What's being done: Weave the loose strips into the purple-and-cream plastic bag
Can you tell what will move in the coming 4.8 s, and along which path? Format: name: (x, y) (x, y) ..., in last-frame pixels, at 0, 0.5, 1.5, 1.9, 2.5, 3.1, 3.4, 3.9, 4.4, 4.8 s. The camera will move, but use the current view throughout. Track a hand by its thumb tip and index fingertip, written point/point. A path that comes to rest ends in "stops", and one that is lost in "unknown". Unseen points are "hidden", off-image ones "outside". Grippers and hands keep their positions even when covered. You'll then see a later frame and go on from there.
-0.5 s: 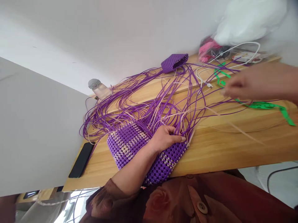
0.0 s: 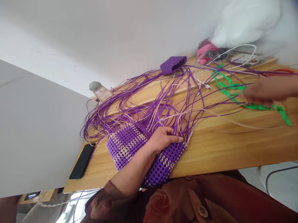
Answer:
left hand: (186, 139)/(179, 139) (186, 139)/(178, 139) (186, 142)/(183, 138) (185, 140)/(181, 134) (185, 136)/(176, 135) (185, 136)/(177, 136) (185, 137)/(176, 136) (183, 136)/(174, 136) stops
right hand: (238, 75)/(250, 88) (211, 101)/(216, 113) (173, 133)/(177, 137) (171, 130)/(171, 135) (181, 135)/(179, 135) (181, 134)/(182, 137) (181, 135)/(183, 138) (182, 134)/(182, 136) (177, 155)/(176, 156) (180, 157)/(172, 157)

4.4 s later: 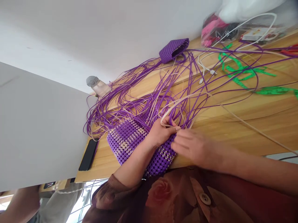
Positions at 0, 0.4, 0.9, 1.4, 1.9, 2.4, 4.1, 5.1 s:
left hand: (184, 128)/(175, 128) (183, 127)/(175, 128) (182, 128)/(175, 129) (185, 131)/(180, 132) (183, 127)/(177, 132) (180, 137)/(176, 131) (174, 134)/(175, 131) (173, 135)/(174, 131)
right hand: (177, 147)/(177, 149) (181, 149)/(173, 150) (176, 156)/(169, 159) (177, 124)/(183, 131) (204, 89)/(211, 96) (181, 131)/(171, 124) (181, 129)/(178, 132) (184, 76)/(177, 83)

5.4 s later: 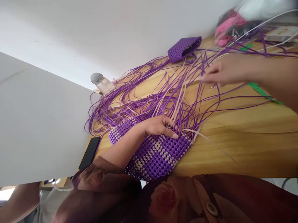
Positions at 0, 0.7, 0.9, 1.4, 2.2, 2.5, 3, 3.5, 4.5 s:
purple-and-cream woven plastic bag with loose strip ends: (150, 150) (152, 151) (161, 161) (165, 167) (162, 171) (163, 171) (164, 172) (162, 168) (164, 171)
left hand: (178, 139)/(180, 136) (185, 123)/(176, 120) (192, 123)/(182, 122) (206, 138)/(199, 132) (214, 147)/(200, 135) (213, 147)/(198, 137) (212, 150)/(199, 139) (206, 143)/(192, 134) (215, 141)/(197, 138)
right hand: (194, 91)/(201, 97) (182, 116)/(178, 116) (188, 117)/(179, 112) (214, 125)/(200, 119) (199, 155)/(193, 129) (208, 131)/(196, 124) (194, 128)/(196, 131) (210, 135)/(206, 141) (208, 141)/(214, 146)

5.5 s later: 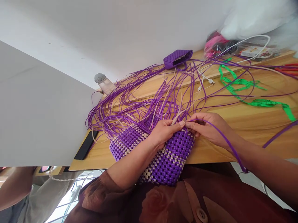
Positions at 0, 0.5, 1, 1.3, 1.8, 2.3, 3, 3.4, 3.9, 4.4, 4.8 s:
left hand: (189, 124)/(184, 128) (190, 132)/(182, 131) (189, 132)/(180, 130) (192, 133)/(181, 131) (193, 134)/(182, 131) (194, 135)/(186, 131) (191, 133)/(183, 131) (191, 135)/(183, 132) stops

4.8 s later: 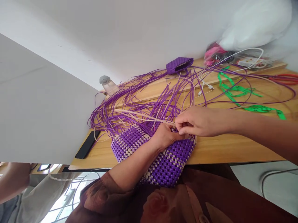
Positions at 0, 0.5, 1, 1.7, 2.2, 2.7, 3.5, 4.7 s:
left hand: (193, 137)/(188, 131) (193, 137)/(183, 134) (191, 138)/(184, 133) (193, 141)/(188, 133) (192, 135)/(185, 130) (190, 133)/(184, 130) (188, 131)/(179, 131) (186, 131)/(177, 131)
right hand: (181, 131)/(184, 134) (175, 97)/(175, 100) (183, 129)/(177, 123) (181, 128)/(183, 133) (176, 127)/(177, 131) (183, 122)/(183, 124) (185, 130)/(186, 132) (184, 141)/(187, 147)

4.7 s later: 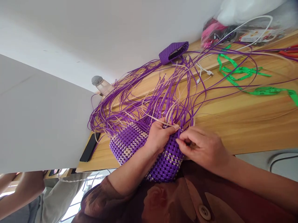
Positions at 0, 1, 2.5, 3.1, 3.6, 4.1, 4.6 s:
purple-and-cream woven plastic bag with loose strip ends: (150, 151) (149, 151) (157, 151) stops
left hand: (182, 126)/(174, 127) (181, 125)/(174, 124) (191, 123)/(183, 118) (187, 121)/(182, 118) (188, 119)/(184, 117) (193, 120)/(188, 117) (186, 117)/(181, 118)
right hand: (181, 138)/(184, 144) (181, 121)/(182, 129) (177, 115)/(179, 115) (197, 101)/(189, 99) (191, 110)/(185, 110) (191, 107)/(186, 111) (177, 112)/(173, 116)

